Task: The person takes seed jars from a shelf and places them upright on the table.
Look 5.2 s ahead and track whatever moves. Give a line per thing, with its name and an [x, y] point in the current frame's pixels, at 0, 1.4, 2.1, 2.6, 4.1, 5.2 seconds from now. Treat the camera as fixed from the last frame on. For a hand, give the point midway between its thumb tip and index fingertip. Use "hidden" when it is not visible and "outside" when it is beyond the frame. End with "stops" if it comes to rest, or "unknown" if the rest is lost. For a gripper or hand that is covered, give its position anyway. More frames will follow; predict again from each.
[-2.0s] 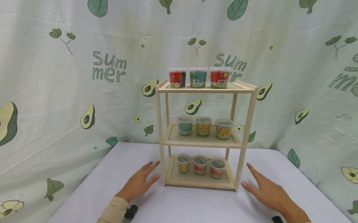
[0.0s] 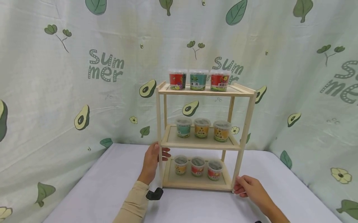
left hand: [161, 145] [167, 141] stops
right hand: [238, 184] [222, 173] [217, 170] [219, 169] [220, 169] [221, 172]

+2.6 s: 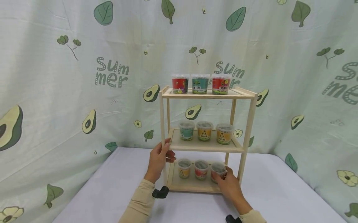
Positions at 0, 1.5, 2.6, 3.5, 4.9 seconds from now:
small seed jar with red label: [218, 173] [219, 174] [219, 177] [233, 182] [256, 189]
right hand: [222, 172] [223, 172] [225, 174] [239, 179] [262, 184]

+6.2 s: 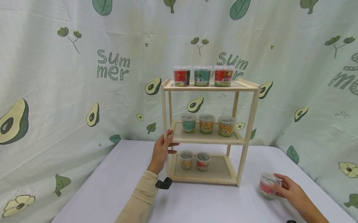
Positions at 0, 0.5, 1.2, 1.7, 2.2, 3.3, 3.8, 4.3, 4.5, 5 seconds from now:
right hand: [276, 181] [278, 181] [279, 183] [279, 183] [284, 177] [288, 174] [281, 175] [267, 175] [259, 177] [236, 177]

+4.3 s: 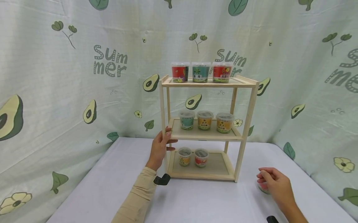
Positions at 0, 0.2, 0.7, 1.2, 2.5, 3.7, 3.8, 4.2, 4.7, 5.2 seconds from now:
right hand: [264, 171] [257, 173] [234, 173] [220, 166] [210, 158] [203, 158] [203, 158] [204, 158] stops

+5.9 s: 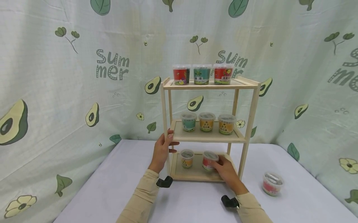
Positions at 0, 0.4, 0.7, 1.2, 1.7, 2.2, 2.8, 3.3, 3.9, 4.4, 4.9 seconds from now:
small seed jar with red label: [210, 161] [212, 164] [215, 165] [219, 168] [225, 173] [234, 177] [244, 183] [249, 187] [252, 187] stops
right hand: [212, 160] [214, 162] [218, 163] [222, 167] [229, 172] [239, 176] [249, 181] [254, 186] [257, 187] [258, 190] [258, 192]

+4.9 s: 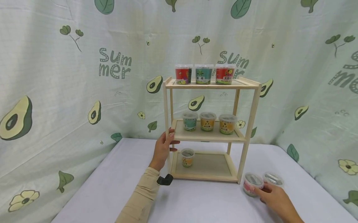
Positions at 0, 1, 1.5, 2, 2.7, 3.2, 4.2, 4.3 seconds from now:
right hand: [257, 192] [261, 191] [264, 194] [249, 195] [218, 175] [209, 165] [192, 156] [191, 155]

